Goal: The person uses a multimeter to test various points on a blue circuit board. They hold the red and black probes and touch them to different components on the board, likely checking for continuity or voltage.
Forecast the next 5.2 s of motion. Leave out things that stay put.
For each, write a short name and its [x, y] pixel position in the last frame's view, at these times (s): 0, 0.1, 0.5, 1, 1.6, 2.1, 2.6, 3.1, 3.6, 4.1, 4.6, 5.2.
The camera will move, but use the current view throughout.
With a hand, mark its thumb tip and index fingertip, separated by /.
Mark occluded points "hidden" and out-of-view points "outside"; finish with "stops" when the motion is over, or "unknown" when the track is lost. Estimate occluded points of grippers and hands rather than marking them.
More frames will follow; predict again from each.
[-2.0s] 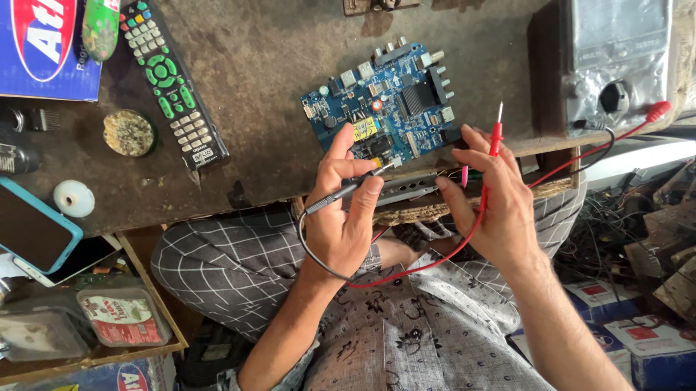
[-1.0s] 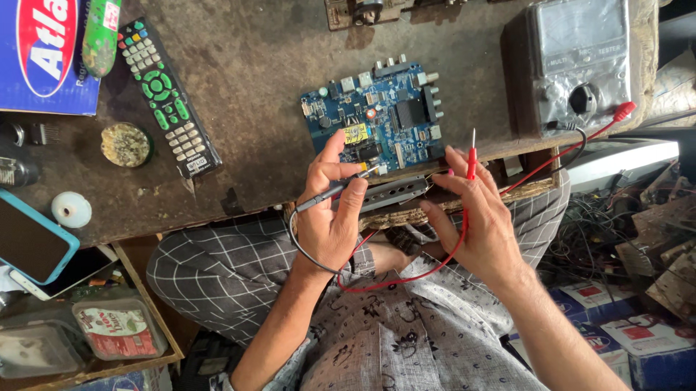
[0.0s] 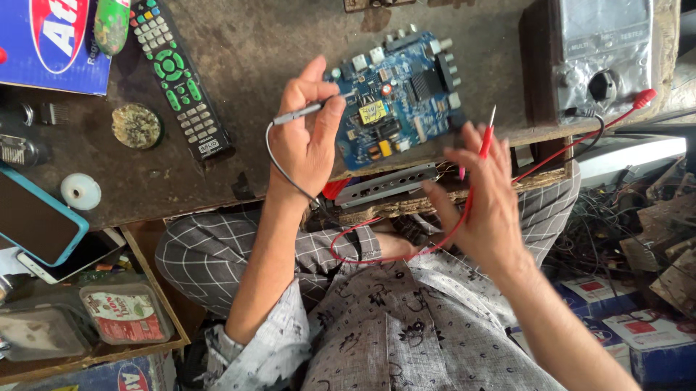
blue circuit board: [391, 102] [391, 98] [393, 103] [388, 109] [390, 98] [385, 112] [386, 108] [384, 109] [379, 99] [361, 90] stops
red multimeter probe: [486, 143] [491, 116] [486, 138] [475, 137] [499, 136] [508, 193] [527, 185] [492, 141] [475, 108] [440, 140] [464, 100] [444, 139]
black multimeter probe: [304, 111] [301, 130] [314, 201] [348, 226] [277, 149] [277, 176] [269, 170] [292, 196] [299, 180] [298, 147] [330, 119] [346, 124]
left hand: [338, 101]/[330, 93] [333, 119]/[324, 108] [346, 189]/[334, 178] [383, 214]/[372, 205] [323, 130]/[315, 123] [307, 155]/[300, 147] [306, 154]/[303, 147] [337, 180]/[332, 171] [342, 165]/[342, 163] [333, 131]/[326, 124] [368, 114]/[352, 102] [377, 122]/[363, 108]
right hand: [426, 185]/[451, 150] [428, 164]/[456, 127] [429, 181]/[447, 156] [435, 182]/[444, 160] [448, 166]/[460, 155] [460, 205]/[471, 197] [460, 195]/[483, 188] [442, 173]/[453, 161] [445, 153]/[444, 131] [408, 185]/[412, 157] [479, 113]/[466, 92] [421, 128]/[430, 127]

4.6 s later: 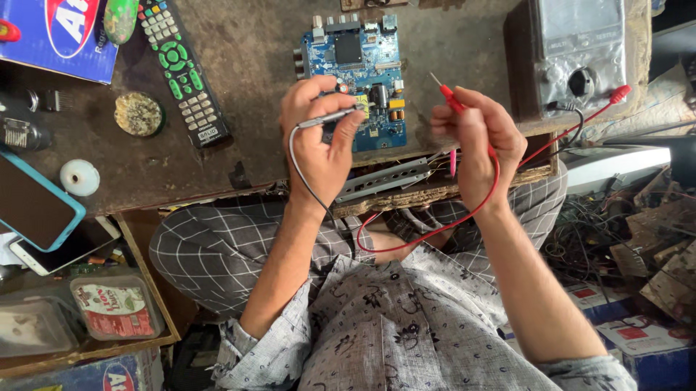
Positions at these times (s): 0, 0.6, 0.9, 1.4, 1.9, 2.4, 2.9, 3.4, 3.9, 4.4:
red multimeter probe: [455, 102] [436, 138] [436, 139] [432, 141] [425, 141] [421, 140] [406, 189] [418, 234] [281, 168] [268, 150]
black multimeter probe: [326, 117] [341, 123] [342, 125] [342, 129] [333, 129] [330, 128] [397, 224] [427, 226] [495, 185] [473, 187]
left hand: [363, 113]/[347, 101] [372, 121]/[358, 107] [371, 122]/[359, 109] [368, 125]/[359, 112] [360, 125]/[351, 113] [359, 122]/[349, 111] [421, 235]/[401, 208] [426, 246]/[420, 194] [306, 148]/[308, 129] [291, 135]/[298, 121]
right hand: [469, 114]/[457, 95] [414, 128]/[423, 126] [415, 131]/[418, 126] [411, 131]/[416, 127] [406, 132]/[408, 127] [405, 132]/[408, 128] [395, 225]/[400, 194] [408, 259]/[418, 218] [516, 179]/[473, 172] [453, 163]/[449, 159]

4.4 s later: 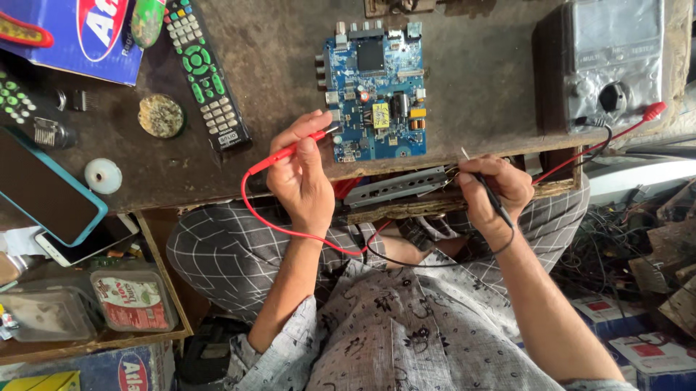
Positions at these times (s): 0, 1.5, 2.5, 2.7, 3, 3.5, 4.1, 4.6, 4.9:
blue circuit board: [376, 96] [377, 96] [389, 106] [387, 106] [381, 100] [378, 103] [379, 102] [400, 113] [405, 117]
red multimeter probe: [285, 152] [297, 153] [326, 185] [320, 181] [306, 163] [315, 180] [291, 140] [324, 148] [336, 144]
black multimeter probe: [489, 194] [458, 188] [474, 180] [467, 181] [454, 188] [462, 173] [464, 178] [473, 214] [483, 218]
left hand: [307, 138]/[315, 123] [323, 138]/[329, 130] [354, 171]/[364, 166] [349, 168]/[358, 160] [334, 152]/[337, 139] [341, 166]/[345, 157] [321, 124]/[325, 122] [355, 138]/[352, 131] [369, 137]/[363, 132]
right hand: [470, 170]/[466, 165] [423, 189]/[435, 151] [435, 176]/[453, 135] [429, 180]/[448, 138] [418, 191]/[432, 148] [425, 175]/[442, 129] [425, 179]/[445, 139] [441, 202]/[458, 168] [483, 239]/[475, 182]

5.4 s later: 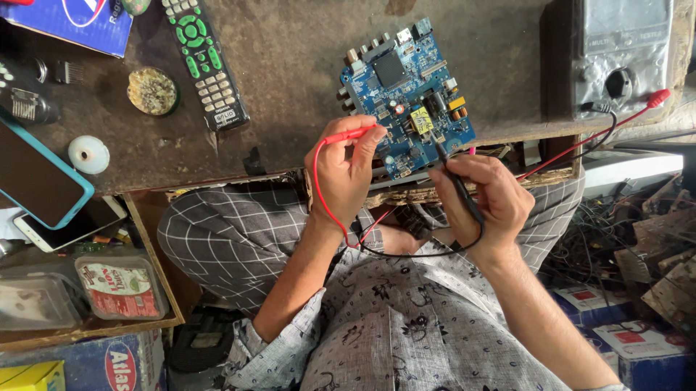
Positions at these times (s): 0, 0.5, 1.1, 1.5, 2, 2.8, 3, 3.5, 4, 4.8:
red multimeter probe: [350, 135] [357, 136] [365, 137] [366, 140] [364, 141] [365, 140] [359, 143] [357, 139] [361, 136] [355, 137]
black multimeter probe: [459, 187] [454, 163] [452, 139] [453, 141] [453, 142] [450, 140] [445, 138] [441, 137] [446, 158] [433, 162]
left hand: [381, 128]/[369, 121] [387, 131]/[375, 120] [390, 133]/[381, 123] [391, 135]/[383, 125] [390, 135]/[382, 125] [389, 136]/[382, 124] [383, 136]/[377, 125] [381, 133]/[377, 124] [387, 131]/[378, 123] [382, 129]/[373, 121]
right hand: [439, 171]/[456, 166] [439, 156]/[447, 148] [431, 137]/[449, 127] [431, 140]/[448, 131] [430, 141]/[448, 132] [427, 139]/[443, 128] [423, 142]/[437, 129] [420, 141]/[436, 128] [426, 149]/[439, 146] [412, 148]/[423, 150]

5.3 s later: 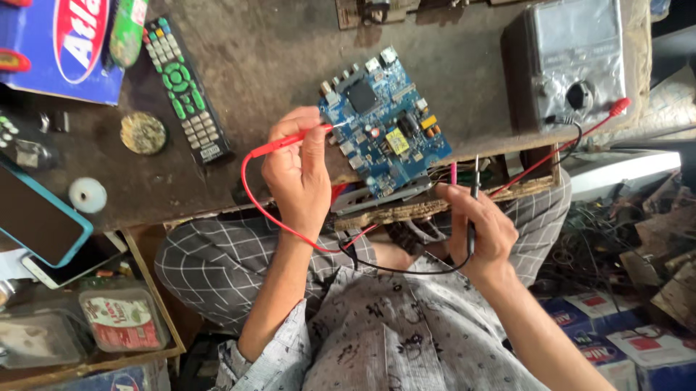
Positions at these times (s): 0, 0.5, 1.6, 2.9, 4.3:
red multimeter probe: [288, 140] [296, 106] [485, 264] [321, 245] [393, 247]
black multimeter probe: [473, 209] [411, 201] hidden hidden hidden
left hand: [319, 127]/[316, 122] [325, 98]/[321, 95] [526, 263]/[528, 240] [352, 231]/[356, 215] [404, 243]/[395, 183]
right hand: [457, 196]/[450, 187] [394, 213]/[398, 202] [684, 132]/outside [549, 215]/[582, 187] [415, 275]/[392, 246]

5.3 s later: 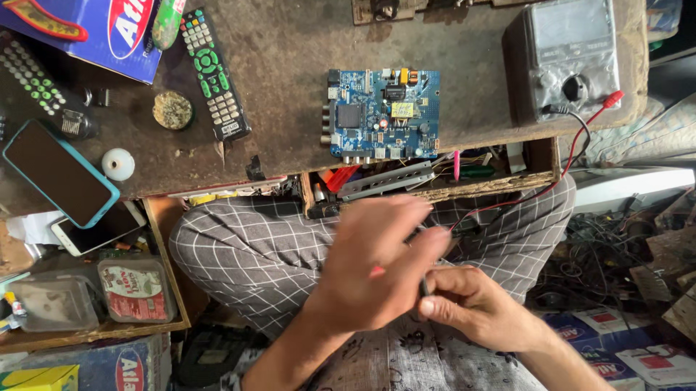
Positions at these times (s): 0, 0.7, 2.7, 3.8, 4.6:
red multimeter probe: [377, 270] [246, 269] [117, 209] [362, 165] [368, 146]
black multimeter probe: [425, 289] hidden hidden [478, 185] [456, 164]
left hand: [412, 257]/[415, 235] [259, 288]/[303, 302] [124, 260]/[154, 185] [374, 161]/[368, 152] [384, 138]/[378, 133]
right hand: [427, 299]/[415, 297] [689, 185]/[663, 175] outside [465, 172]/[464, 164] [445, 159]/[445, 153]

